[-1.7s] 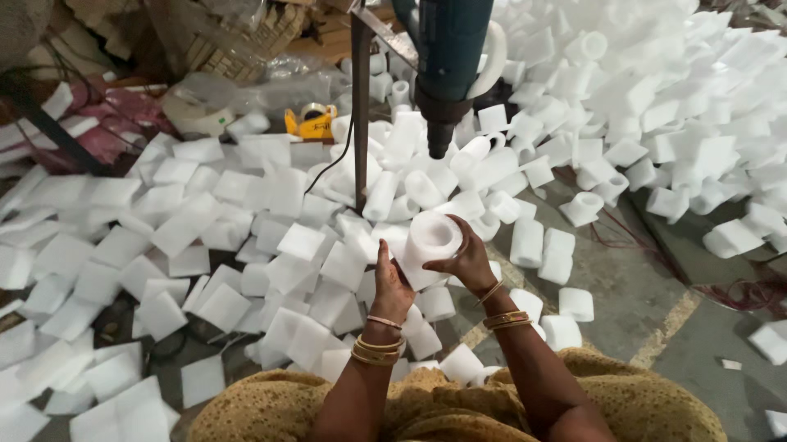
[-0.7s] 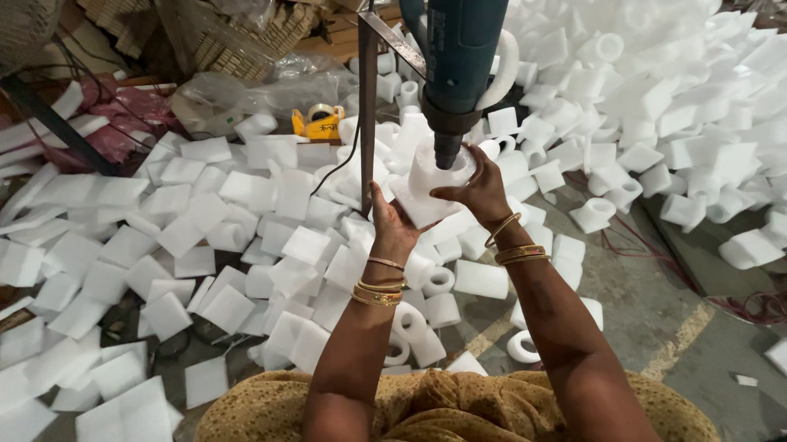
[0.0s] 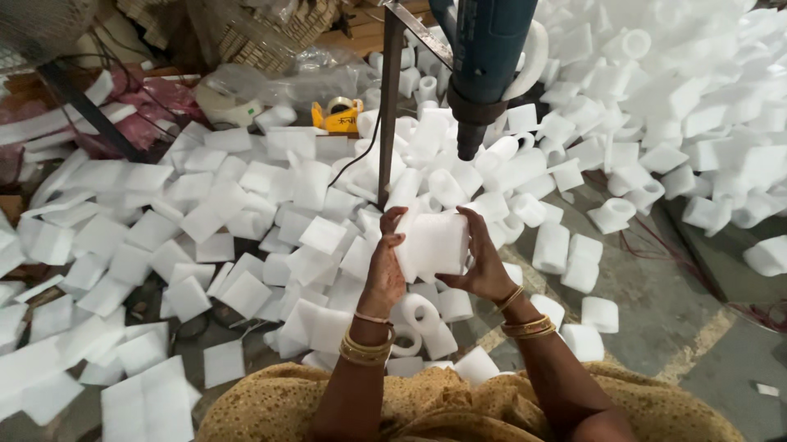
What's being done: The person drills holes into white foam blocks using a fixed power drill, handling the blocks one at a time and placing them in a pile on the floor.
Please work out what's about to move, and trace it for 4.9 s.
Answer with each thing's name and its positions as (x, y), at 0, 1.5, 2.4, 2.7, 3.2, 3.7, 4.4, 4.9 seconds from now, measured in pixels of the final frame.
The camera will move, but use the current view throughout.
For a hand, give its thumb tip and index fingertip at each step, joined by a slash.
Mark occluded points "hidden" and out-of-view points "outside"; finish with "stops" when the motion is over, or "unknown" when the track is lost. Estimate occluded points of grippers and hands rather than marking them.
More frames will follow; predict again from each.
white foam tube: (439, 243) (428, 266) hidden hidden hidden hidden hidden hidden
white foam square: (405, 243) (402, 268) hidden hidden hidden hidden hidden hidden
white foam tube: (418, 312) (418, 312) (418, 312) (418, 312) (436, 290) (432, 299) (395, 284) (440, 335)
white foam square: (327, 329) (327, 329) (340, 310) (329, 316) (362, 306) (363, 278) (364, 258) (403, 268)
left hand: (395, 236)/(404, 205) (395, 242)/(407, 216) (334, 281)/(311, 280) (351, 314)/(311, 306) (368, 304)/(354, 295) (365, 276)/(357, 263) (358, 264)/(362, 249) (390, 256)/(406, 233)
right hand: (439, 280)/(460, 211) (445, 235)/(431, 218) (622, 173)/(633, 159) (440, 299)/(440, 268) (413, 325)/(414, 283) (415, 329)/(414, 292) (404, 269)/(413, 223) (439, 319)/(433, 224)

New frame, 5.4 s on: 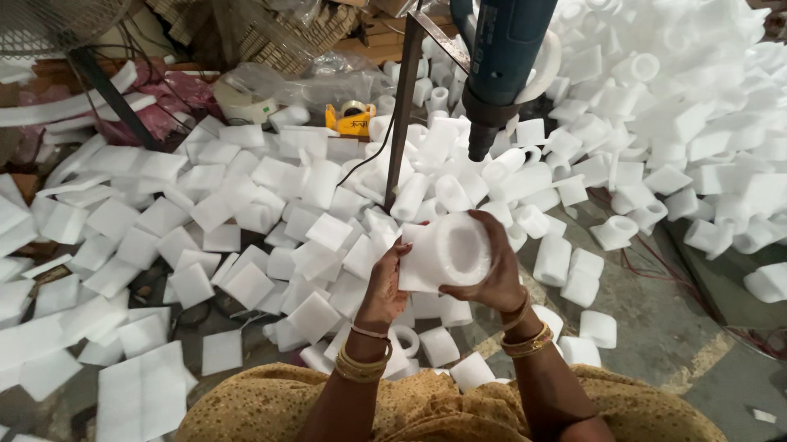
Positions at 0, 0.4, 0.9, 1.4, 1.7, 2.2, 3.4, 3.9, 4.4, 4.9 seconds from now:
white foam tube: (454, 250) (471, 240) (462, 241) (459, 220) (463, 184) (465, 168) (394, 270) (392, 305) (370, 296) (367, 290)
white foam square: (418, 259) (427, 255) (434, 255) (434, 240) (446, 207) (440, 196) (362, 271) (365, 301) (347, 299) (344, 293)
left hand: (404, 245)/(420, 231) (406, 238)/(423, 225) (411, 231)/(438, 231) (408, 218)/(440, 216) (403, 182)/(446, 181) (395, 174)/(443, 174) (367, 239)/(387, 203) (364, 272)/(367, 230) (339, 268)/(334, 230) (349, 264)/(351, 231)
right hand: (441, 289)/(473, 213) (454, 262)/(496, 216) (444, 268)/(485, 216) (448, 245)/(473, 196) (456, 202)/(476, 156) (459, 186)/(479, 143) (395, 293)/(413, 233) (398, 294)/(408, 242) (396, 282)/(380, 247) (393, 267)/(375, 243)

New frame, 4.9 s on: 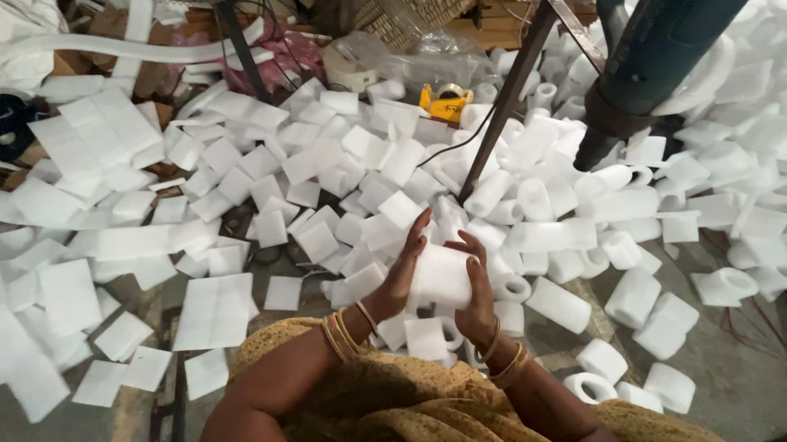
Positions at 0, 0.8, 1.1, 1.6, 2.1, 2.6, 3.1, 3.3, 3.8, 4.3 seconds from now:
white foam tube: (483, 349) (483, 349) (483, 349) (480, 343) (476, 349) (481, 329) (458, 242) (457, 232) (461, 235) (474, 248)
white foam square: hidden hidden hidden hidden hidden (368, 276) (422, 255) (434, 244) (443, 241) (451, 255)
left hand: (430, 247)/(436, 216) (406, 227)/(394, 225) (414, 275)/(401, 267) (393, 286)/(387, 261) (380, 295)/(372, 268) (393, 296)/(393, 293) (419, 249)/(410, 239) (430, 226)/(430, 224) (430, 234)/(437, 230) (441, 239)/(455, 236)
right hand: (472, 259)/(457, 233) (687, 240)/(677, 236) (706, 230)/(686, 220) (467, 356)/(473, 327) (459, 354)/(464, 327) (469, 327)/(473, 298) (454, 255)/(461, 229) (454, 243)/(467, 220) (461, 263)/(474, 215) (472, 286)/(483, 223)

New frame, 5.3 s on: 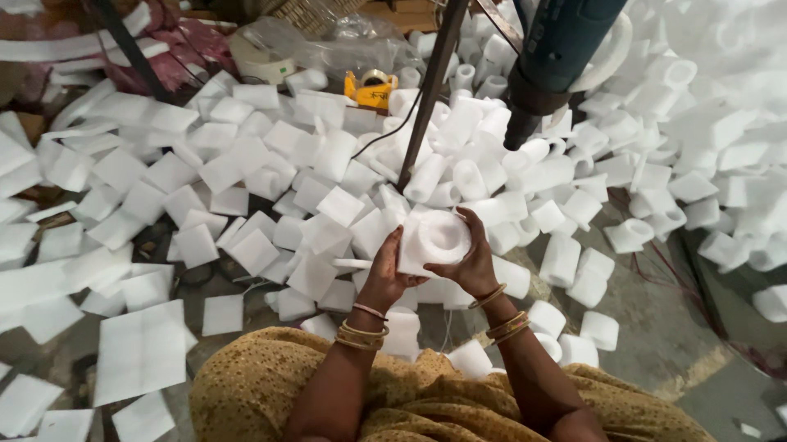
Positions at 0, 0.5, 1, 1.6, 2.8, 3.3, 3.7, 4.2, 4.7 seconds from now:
white foam tube: (441, 239) (457, 242) (494, 182) (504, 162) (441, 266) (447, 264) (450, 261) (452, 260) (425, 254)
white foam square: (416, 249) (433, 255) (474, 205) (479, 186) (411, 263) (421, 262) (425, 262) (429, 261) (402, 250)
left hand: (397, 233)/(417, 228) (410, 227)/(443, 232) (434, 169)/(481, 170) (438, 148)/(488, 151) (422, 231)/(438, 201) (419, 225)/(429, 208) (426, 226)/(431, 207) (438, 234)/(440, 213) (411, 218)/(420, 204)
right hand: (426, 265)/(460, 210) (444, 266)/(471, 220) (485, 201)/(511, 154) (495, 178)/(521, 133) (446, 273)/(454, 225) (461, 254)/(463, 212) (467, 235)/(461, 210) (472, 236)/(457, 227) (442, 254)/(431, 245)

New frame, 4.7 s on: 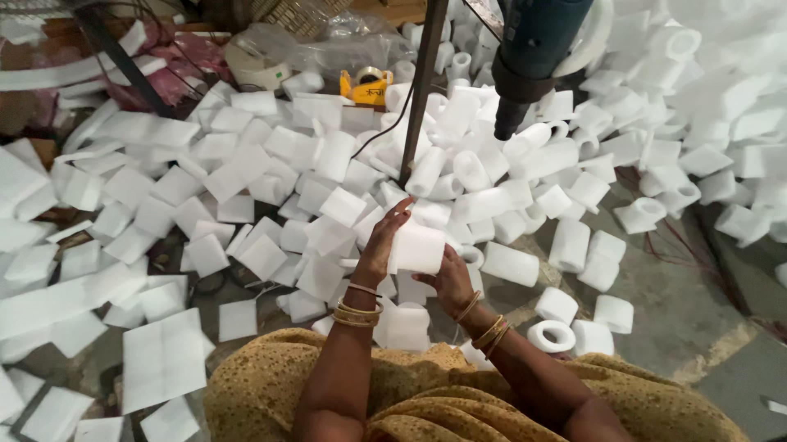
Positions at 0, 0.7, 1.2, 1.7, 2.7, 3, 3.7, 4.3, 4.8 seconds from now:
white foam tube: (419, 249) (485, 311) hidden hidden hidden hidden hidden hidden hidden
white foam square: (396, 247) (470, 316) hidden hidden hidden hidden hidden hidden hidden
white foam tube: (475, 354) (475, 354) (475, 354) (456, 347) (386, 266) (416, 268) (487, 239) (487, 206) (500, 142)
white foam square: (349, 263) (349, 263) (346, 258) (347, 264) (380, 266) (392, 271) (446, 256) (462, 228) (472, 168)
left hand: (402, 215)/(411, 199) (356, 231)/(360, 231) (339, 258)/(327, 262) (350, 275)/(343, 259) (395, 226)/(401, 222) (408, 222)/(431, 217) (435, 213)/(461, 206) (433, 200)/(468, 196) (444, 150)/(479, 143)
right hand: (436, 248)/(425, 240) (487, 283)/(487, 287) (636, 171)/(628, 167) (468, 371)/(451, 331) (421, 293)/(432, 220) (436, 296)/(458, 215) (474, 265)/(511, 210) (470, 233)/(499, 180) (482, 171)/(503, 120)

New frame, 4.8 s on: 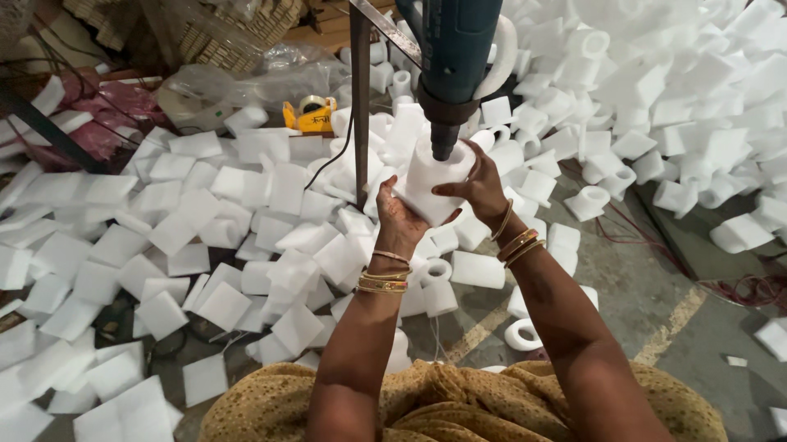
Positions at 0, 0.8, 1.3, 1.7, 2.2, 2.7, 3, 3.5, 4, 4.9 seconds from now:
white foam tube: (440, 174) (431, 213) (428, 277) (423, 295) (424, 289) (422, 282) (392, 273) (397, 270) (387, 270) hidden
white foam square: (418, 203) (407, 229) (391, 278) (392, 297) (392, 295) (393, 281) (364, 281) (369, 277) (362, 273) hidden
left hand: (395, 175)/(429, 162) (383, 200)/(409, 186) (382, 254)/(392, 206) (380, 272)/(387, 217) (374, 263)/(379, 216) (410, 283)/(393, 225) (362, 257)/(367, 222) (358, 247)/(377, 226) (353, 244)/(373, 238) (318, 296)/(315, 299)
right hand: (435, 193)/(447, 139) (426, 237)/(445, 183) (447, 278)/(450, 224) (442, 290)/(435, 227) (446, 252)/(425, 221) (430, 269)/(418, 241) (419, 266)/(408, 234) (415, 257)/(410, 237) (414, 263)/(405, 244) (586, 176)/(574, 175)

